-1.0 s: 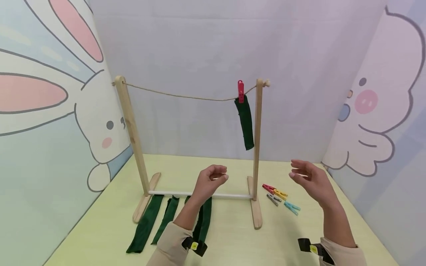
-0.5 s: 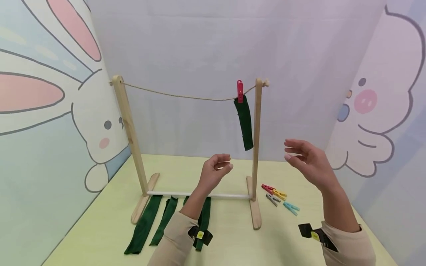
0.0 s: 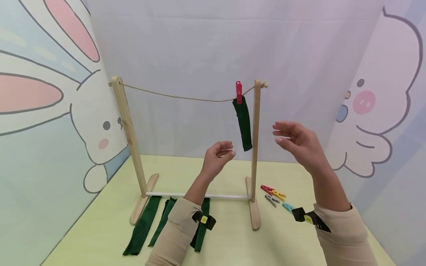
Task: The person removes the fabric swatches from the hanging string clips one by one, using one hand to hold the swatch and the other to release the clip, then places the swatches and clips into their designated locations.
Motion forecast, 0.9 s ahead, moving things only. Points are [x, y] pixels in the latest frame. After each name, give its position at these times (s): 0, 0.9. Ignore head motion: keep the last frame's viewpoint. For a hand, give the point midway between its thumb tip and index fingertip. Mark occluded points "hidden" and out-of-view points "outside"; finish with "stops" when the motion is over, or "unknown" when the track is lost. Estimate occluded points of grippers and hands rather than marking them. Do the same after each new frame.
left hand: [234, 149] [244, 132]
right hand: [279, 133] [261, 102]

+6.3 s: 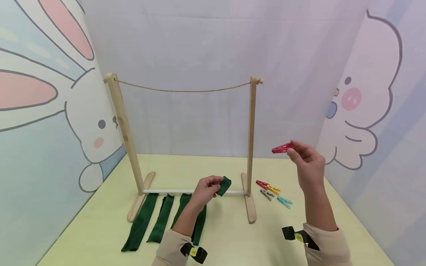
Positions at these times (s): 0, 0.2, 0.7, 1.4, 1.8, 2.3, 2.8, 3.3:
green fabric swatch: [224, 185] [225, 187] [223, 196] [220, 210] [219, 210] [215, 210] [217, 213] [219, 215]
red clothespin: [282, 149] [285, 157] [288, 170] [288, 189] [288, 194] [288, 200] [286, 204] [285, 205]
left hand: [222, 184] [222, 187] [221, 198] [217, 219] [216, 219] [211, 220] [217, 229] [221, 230]
right hand: [293, 145] [296, 154] [297, 169] [295, 185] [297, 193] [294, 201] [294, 208] [294, 211]

